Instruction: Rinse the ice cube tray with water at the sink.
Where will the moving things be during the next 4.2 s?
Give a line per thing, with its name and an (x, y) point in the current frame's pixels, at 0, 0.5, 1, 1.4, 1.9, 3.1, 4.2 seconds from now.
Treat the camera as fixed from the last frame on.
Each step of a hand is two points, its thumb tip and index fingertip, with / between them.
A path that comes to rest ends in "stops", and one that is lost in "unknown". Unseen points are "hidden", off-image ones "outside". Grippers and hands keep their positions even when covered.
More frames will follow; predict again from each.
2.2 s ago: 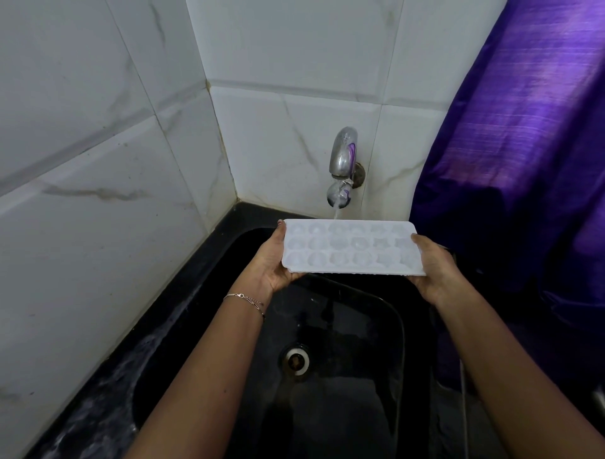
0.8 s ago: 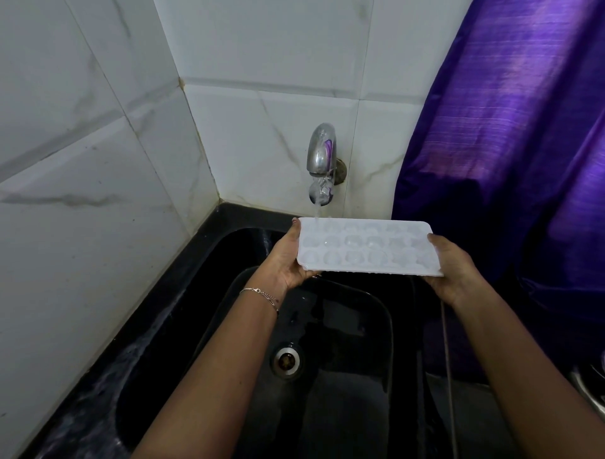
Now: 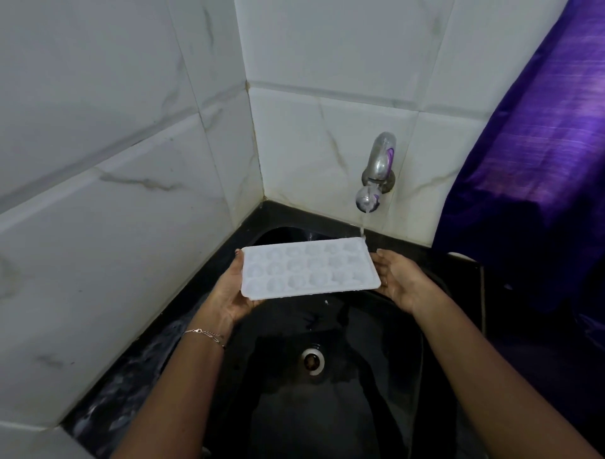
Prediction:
white ice cube tray: (308, 268) (298, 254) (309, 253) (330, 250) (338, 248) (360, 243) (397, 246)
left hand: (242, 250)/(270, 257) (236, 241)/(262, 245) (244, 238)/(271, 243) (261, 233)/(290, 240) (271, 230)/(297, 238) (295, 219)/(318, 231) (332, 216)/(355, 230)
right hand: (376, 252)/(359, 258) (372, 237)/(354, 241) (377, 239)/(364, 241) (386, 245)/(382, 241) (394, 244)/(391, 239) (418, 244)/(414, 241) (458, 251)/(455, 247)

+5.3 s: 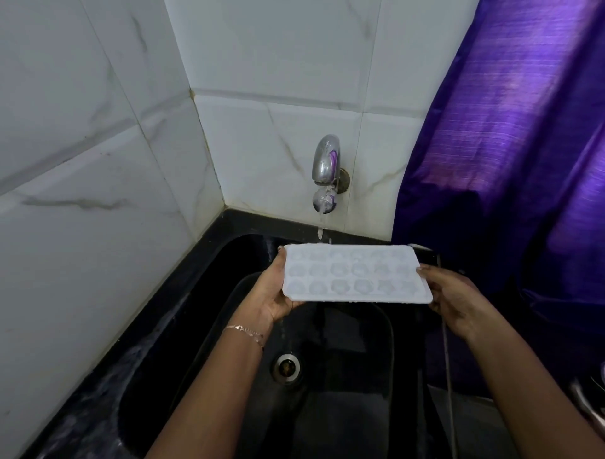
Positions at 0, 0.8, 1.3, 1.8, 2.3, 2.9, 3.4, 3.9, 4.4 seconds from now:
white ice cube tray: (354, 273) (266, 327) (262, 312) (267, 308) (290, 311) (309, 323) (321, 325) (325, 329) (329, 335)
left hand: (284, 247)/(313, 258) (183, 314)/(219, 316) (177, 303)/(212, 304) (185, 299)/(218, 299) (203, 300)/(237, 301) (220, 304)/(255, 305) (234, 302)/(265, 305) (234, 305)/(265, 311) (238, 308)/(270, 315)
right hand: (416, 271)/(409, 268) (327, 190)/(324, 197) (315, 193)/(311, 195) (327, 218)/(326, 226) (342, 287)/(331, 285) (369, 308)/(355, 299) (391, 316)/(368, 305) (397, 319)/(373, 306) (389, 331)/(360, 310)

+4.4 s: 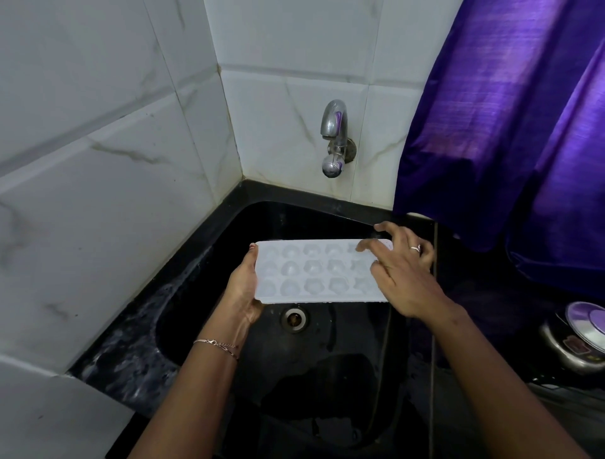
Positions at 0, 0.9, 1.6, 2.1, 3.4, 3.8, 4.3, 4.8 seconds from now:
white ice cube tray: (331, 271) (335, 272) (337, 267) (338, 267) (339, 264) (338, 262) (339, 263) (346, 265)
left hand: (256, 244)/(282, 253) (263, 243)/(286, 252) (263, 242)/(288, 250) (264, 240)/(290, 250) (266, 238)/(292, 247) stops
right hand: (380, 262)/(357, 248) (374, 263)/(356, 254) (346, 253)/(337, 251) (347, 256)/(334, 252) (326, 252)/(314, 247) (330, 248)/(316, 247) (330, 251)/(314, 248) (313, 253)/(298, 247)

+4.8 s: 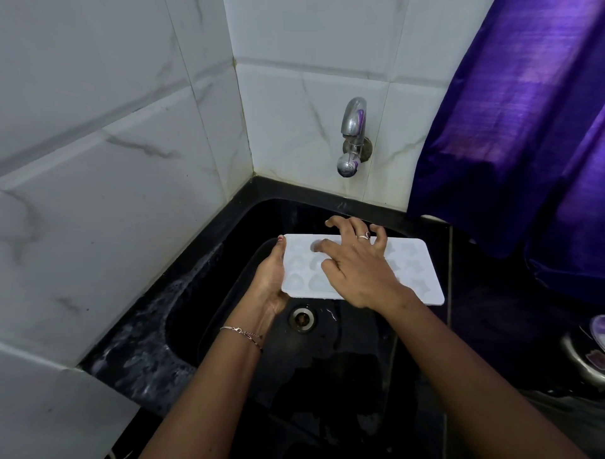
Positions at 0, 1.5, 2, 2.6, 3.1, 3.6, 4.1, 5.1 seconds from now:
white ice cube tray: (360, 268) (365, 270) (367, 274) (365, 275) (341, 269) (341, 270) (336, 270) (341, 270)
left hand: (282, 238)/(306, 249) (287, 239)/(313, 251) (290, 244)/(315, 256) (290, 243)/(315, 255) (269, 242)/(296, 250) stops
right hand: (330, 256)/(313, 248) (306, 258)/(299, 248) (309, 261)/(304, 256) (313, 267)/(304, 254) (408, 271)/(400, 269) (400, 262)/(393, 275) (405, 257)/(383, 268) (369, 268)/(363, 270)

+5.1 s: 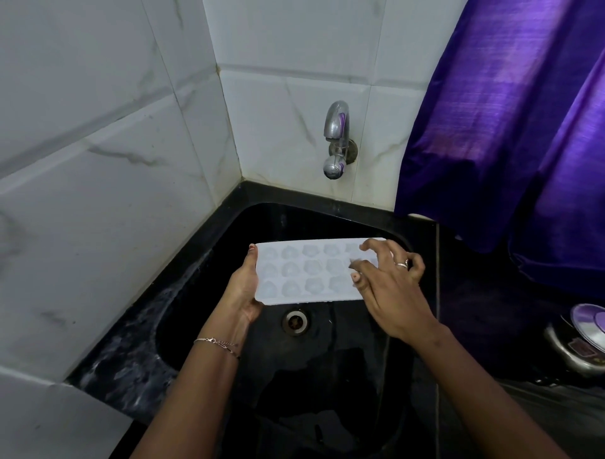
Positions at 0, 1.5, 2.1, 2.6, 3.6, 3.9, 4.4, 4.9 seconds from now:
white ice cube tray: (330, 271) (330, 269) (331, 271) (337, 266) (337, 273) (344, 272) stops
right hand: (356, 267)/(351, 270) (333, 263)/(327, 273) (341, 259)/(331, 278) (317, 264)/(318, 271) (322, 277)/(315, 276) (296, 278)/(301, 274) (287, 278)/(301, 282) (296, 275)/(301, 281)

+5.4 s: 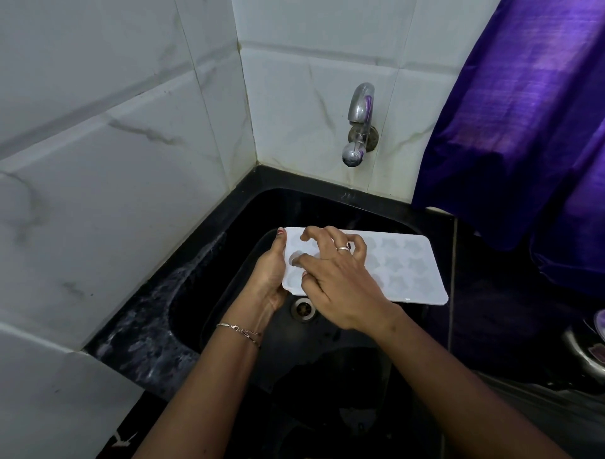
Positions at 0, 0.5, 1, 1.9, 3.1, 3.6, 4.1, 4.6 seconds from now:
white ice cube tray: (363, 266) (360, 262) (357, 262) (329, 248) (333, 252) (333, 253) (332, 258) (336, 254)
left hand: (285, 231)/(312, 244) (280, 229)/(306, 242) (279, 228)/(306, 242) (253, 222)/(279, 230) (256, 226)/(283, 234) (258, 225)/(285, 236) stops
right hand: (308, 268)/(295, 264) (307, 269)/(291, 263) (321, 271)/(301, 250) (385, 280)/(382, 267) (370, 281)/(363, 267) (371, 281)/(362, 272) (364, 286)/(355, 277) (349, 284)/(337, 271)

